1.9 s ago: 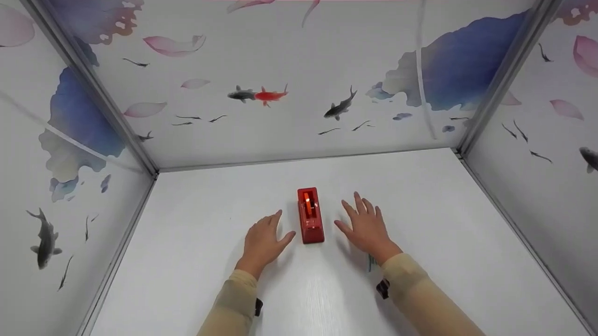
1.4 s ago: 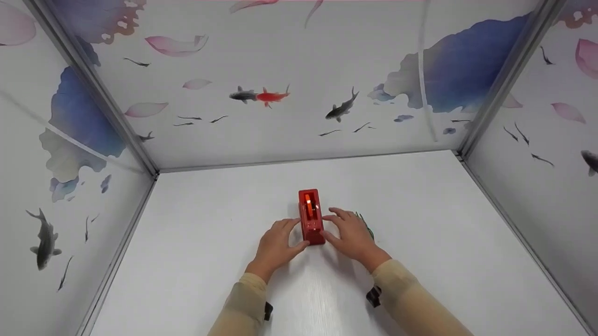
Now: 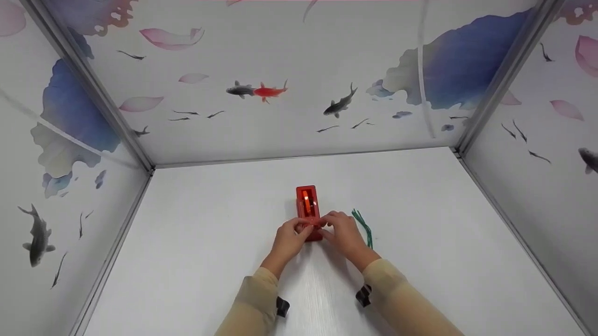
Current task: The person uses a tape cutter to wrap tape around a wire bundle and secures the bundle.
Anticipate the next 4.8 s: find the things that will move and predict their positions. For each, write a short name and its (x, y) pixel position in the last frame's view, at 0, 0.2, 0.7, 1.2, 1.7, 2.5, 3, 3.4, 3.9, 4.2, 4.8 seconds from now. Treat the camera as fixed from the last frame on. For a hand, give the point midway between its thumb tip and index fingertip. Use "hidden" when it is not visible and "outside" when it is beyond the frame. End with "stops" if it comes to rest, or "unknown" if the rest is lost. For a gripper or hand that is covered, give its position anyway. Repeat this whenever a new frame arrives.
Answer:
clear tape strip: hidden hidden hidden hidden hidden (310, 224) (311, 231) (311, 234) stops
left hand: (317, 225) (316, 226) (317, 224) (316, 222) (319, 218) (317, 230) (318, 238) (318, 243) (320, 246) stops
right hand: (322, 229) (322, 229) (322, 228) (321, 228) (322, 228) (321, 228) (321, 229) (321, 229) (322, 228) (322, 228) (340, 225)

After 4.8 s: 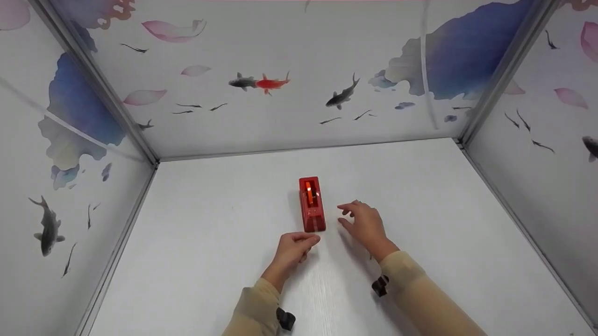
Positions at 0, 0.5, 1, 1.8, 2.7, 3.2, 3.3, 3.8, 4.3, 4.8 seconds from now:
green wire bundle: (371, 226) (371, 227) (371, 226) (370, 226) (367, 224) (366, 222) (365, 222) (357, 227) (357, 232) (337, 232)
right hand: (343, 215) (373, 220) (377, 227) (378, 228) (374, 230) (370, 228) (369, 227) (362, 230) (361, 235) (340, 235)

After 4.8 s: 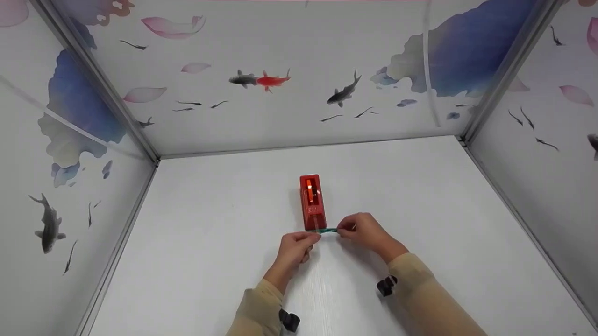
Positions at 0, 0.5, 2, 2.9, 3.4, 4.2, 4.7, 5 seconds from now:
green wire bundle: (337, 231) (320, 229) (316, 228) stops
right hand: (341, 233) (324, 234) stops

